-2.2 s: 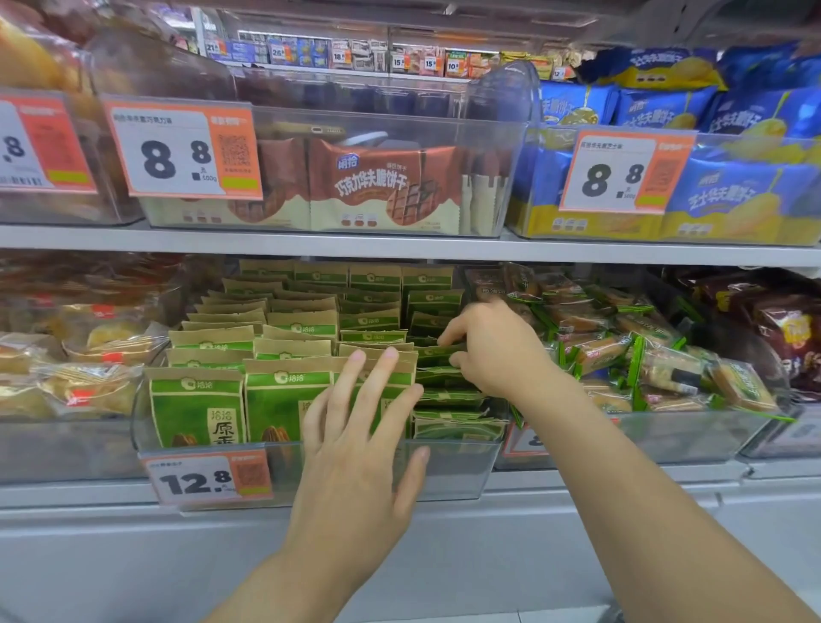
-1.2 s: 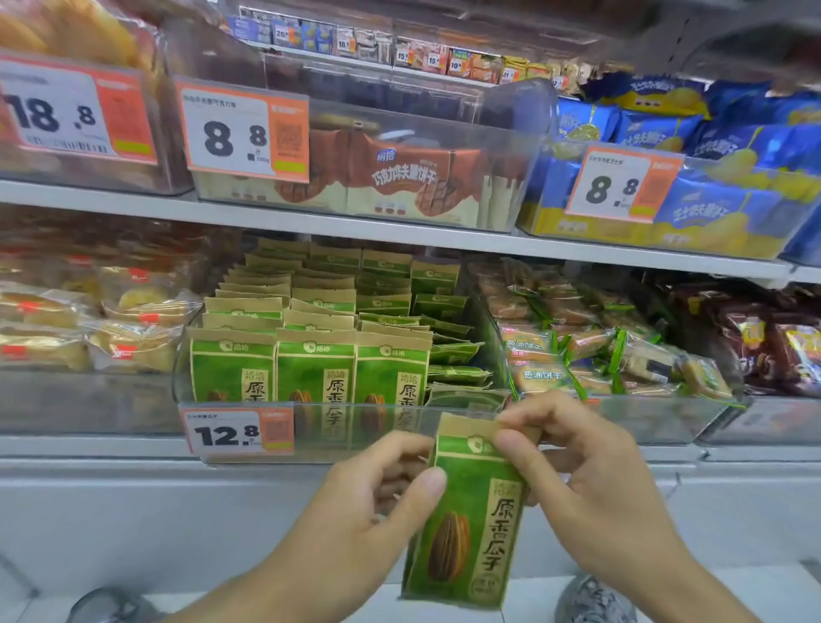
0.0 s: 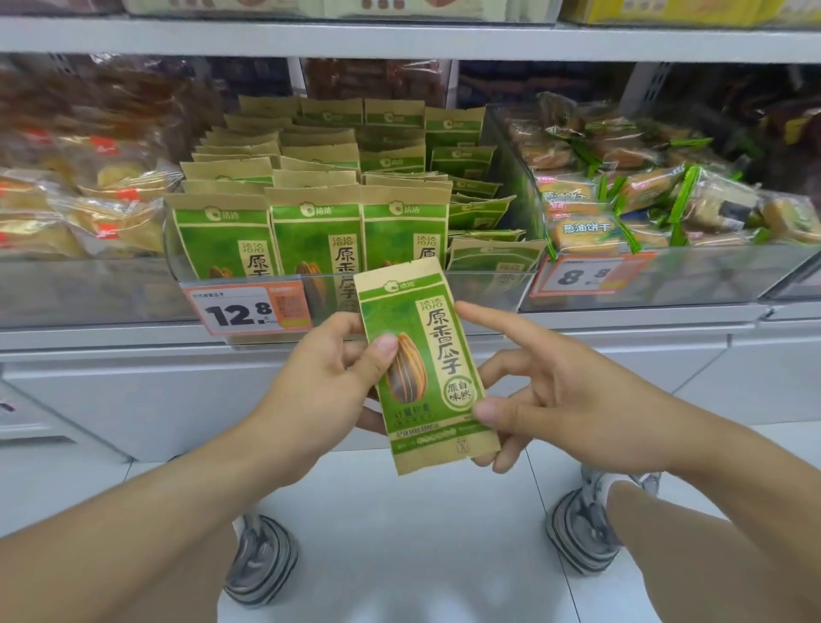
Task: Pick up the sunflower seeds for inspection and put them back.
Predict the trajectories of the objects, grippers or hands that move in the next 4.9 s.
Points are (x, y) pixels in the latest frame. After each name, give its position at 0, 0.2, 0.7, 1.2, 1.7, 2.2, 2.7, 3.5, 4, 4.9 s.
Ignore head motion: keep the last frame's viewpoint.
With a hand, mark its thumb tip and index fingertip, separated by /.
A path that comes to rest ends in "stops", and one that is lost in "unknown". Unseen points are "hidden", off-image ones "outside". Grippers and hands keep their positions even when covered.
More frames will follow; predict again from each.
green sunflower seed packet: (425, 366) (431, 374) (440, 394) (481, 432) (509, 371) (495, 358) (462, 378) (447, 428) (434, 388) (429, 385)
left hand: (388, 335)/(397, 332) (396, 334)/(398, 331) (403, 311)/(404, 329) (446, 349)/(437, 368) (501, 444)/(482, 473) (490, 423)/(485, 465) (421, 375)/(440, 348) (442, 329)/(485, 425) (422, 307)/(478, 387) (417, 294)/(450, 361)
right hand: (474, 409)/(451, 295) (478, 409)/(449, 305) (462, 378)/(429, 327) (463, 333)/(462, 370) (519, 283)/(489, 310) (518, 453)/(466, 299) (506, 328)/(486, 325) (469, 344)/(442, 368) (427, 429)/(438, 377) (428, 478)/(427, 378)

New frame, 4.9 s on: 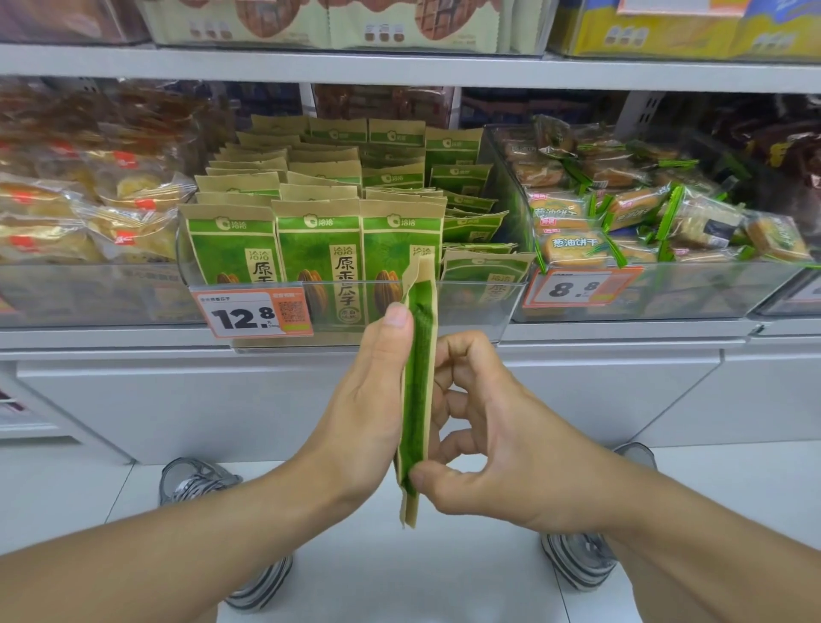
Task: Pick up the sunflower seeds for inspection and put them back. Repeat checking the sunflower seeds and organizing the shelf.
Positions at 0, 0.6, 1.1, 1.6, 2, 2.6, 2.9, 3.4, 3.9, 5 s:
green sunflower seed packet: (417, 385) (403, 385) (411, 390) (426, 352) (439, 342) (575, 267) (547, 269) (501, 243) (479, 267) (483, 270)
left hand: (405, 298)/(440, 365) (394, 304)/(447, 378) (385, 306)/(415, 331) (401, 340)/(408, 325) (429, 324)/(442, 301) (482, 286)/(446, 211) (484, 302)/(468, 225) (485, 295)/(479, 217) (478, 285)/(466, 202) (465, 303)/(453, 205)
right hand: (414, 474)/(416, 379) (391, 485)/(414, 361) (431, 405)/(436, 301) (447, 447)/(430, 308) (471, 354)/(442, 293) (559, 310)/(581, 250) (541, 280)/(575, 255) (513, 239)/(524, 211) (499, 246)/(504, 243) (478, 175)/(471, 178)

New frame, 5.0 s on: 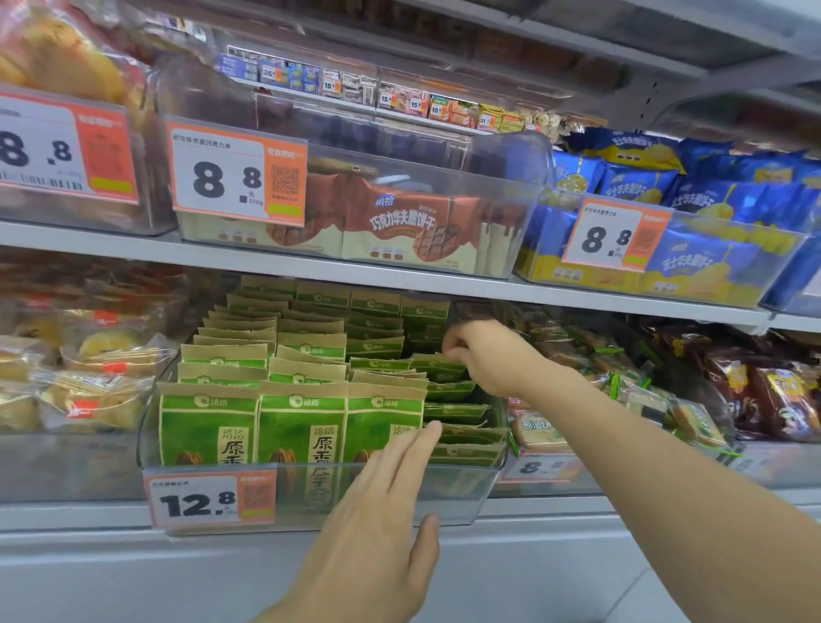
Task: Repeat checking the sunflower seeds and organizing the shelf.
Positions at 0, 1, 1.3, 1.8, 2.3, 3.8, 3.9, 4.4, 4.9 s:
green sunflower seed packet: (432, 343) outside (449, 621) (417, 563) (418, 578) (473, 599) (473, 604) (491, 579) (468, 546)
left hand: (452, 499)/(447, 408) (465, 612)/(454, 578) (436, 598)/(427, 557) (413, 593)/(404, 532) (393, 543)/(397, 524) outside outside outside (418, 598)/(437, 543)
right hand: (451, 350)/(443, 350) (485, 551)/(487, 563) (464, 603)/(446, 566) outside/(436, 519) outside/(446, 500) (477, 537)/(449, 543) (478, 519)/(449, 531) (489, 506)/(464, 507) (493, 499)/(472, 507)

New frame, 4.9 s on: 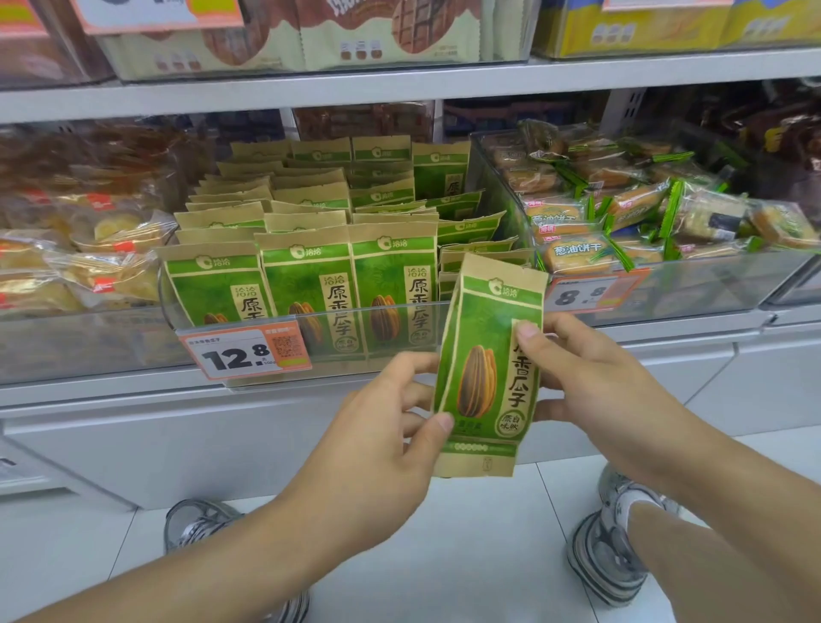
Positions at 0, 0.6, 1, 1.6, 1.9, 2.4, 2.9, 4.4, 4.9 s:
green sunflower seed packet: (490, 366) (441, 420) (446, 464) (405, 420) (402, 413) (402, 407) (439, 327) (453, 390) (438, 368)
left hand: (444, 413)/(457, 366) (420, 369)/(419, 293) (455, 355)/(493, 388) (383, 325)/(462, 370) (370, 319)/(448, 342) (362, 301)/(417, 300) (450, 373)/(464, 312) (423, 390)/(427, 372) (405, 363)/(408, 353)
right hand: (516, 322)/(497, 335) (490, 335)/(470, 376) (467, 370)/(460, 407) (401, 525)/(405, 364) (411, 530)/(385, 362) (416, 521)/(390, 355) (458, 422)/(447, 318) (485, 363)/(474, 366) (498, 444)/(464, 364)

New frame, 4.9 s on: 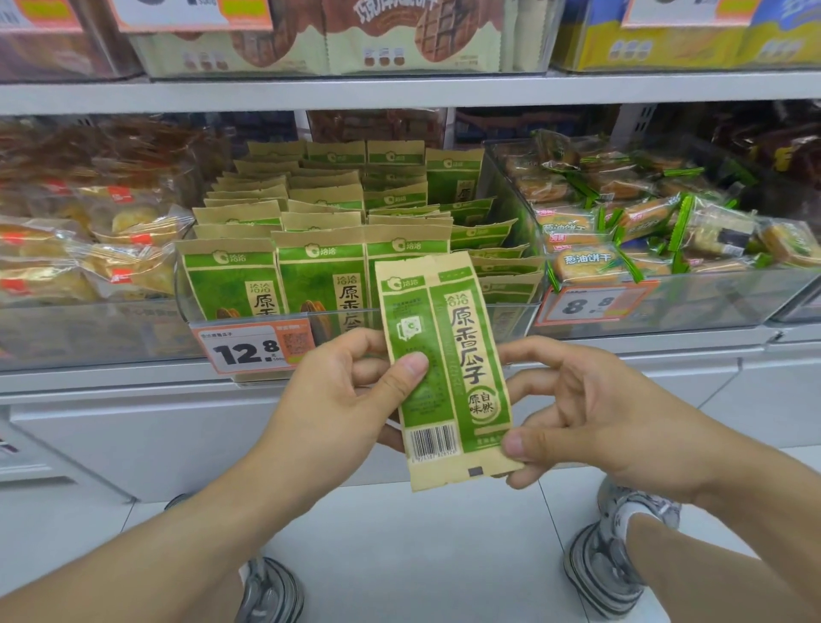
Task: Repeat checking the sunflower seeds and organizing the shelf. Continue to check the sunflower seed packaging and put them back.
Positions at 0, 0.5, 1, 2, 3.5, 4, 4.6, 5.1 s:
green sunflower seed packet: (448, 370) (433, 358) (509, 379) (496, 210) (482, 189) (462, 191) stops
green sunflower seed packet: (482, 235) (482, 235) (482, 235) (482, 235) (482, 235) (482, 235) (482, 234) (487, 212)
left hand: (417, 363)/(418, 355) (508, 386)/(440, 273) (476, 411)/(518, 342) (481, 296)/(473, 266) (474, 303)/(471, 272) (479, 301)/(474, 270) (479, 306)/(474, 272) (482, 313)/(474, 267)
right hand: (505, 448)/(474, 367) (438, 482)/(437, 352) (522, 399)/(566, 350) (511, 214)/(501, 193) (518, 152)/(510, 161) (479, 202)/(473, 200) (495, 237)/(473, 229) (519, 198)/(501, 194)

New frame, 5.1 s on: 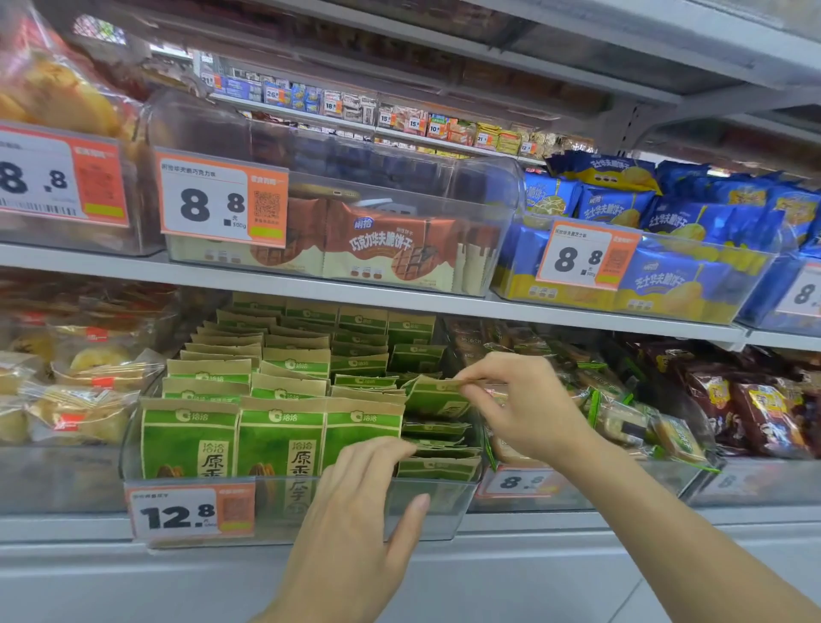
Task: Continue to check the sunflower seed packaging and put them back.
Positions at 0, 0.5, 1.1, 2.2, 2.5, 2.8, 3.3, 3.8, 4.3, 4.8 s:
green sunflower seed packet: (436, 398) (457, 554) (401, 564) outside (450, 611) outside outside outside (400, 621) (384, 609)
left hand: (426, 496)/(422, 448) (435, 543)/(439, 521) (375, 553)/(375, 522) (408, 554)/(404, 598) outside outside outside (428, 586)/outside (399, 539)/(440, 620) (368, 512)/(395, 615)
right hand: (463, 383)/(449, 379) (490, 479)/(484, 448) outside/(419, 512) (419, 552)/(395, 572) (450, 519)/(437, 548) (461, 520)/(421, 540) (403, 596)/(436, 535) (435, 562)/(416, 590) outside/(404, 557) outside/(370, 536)

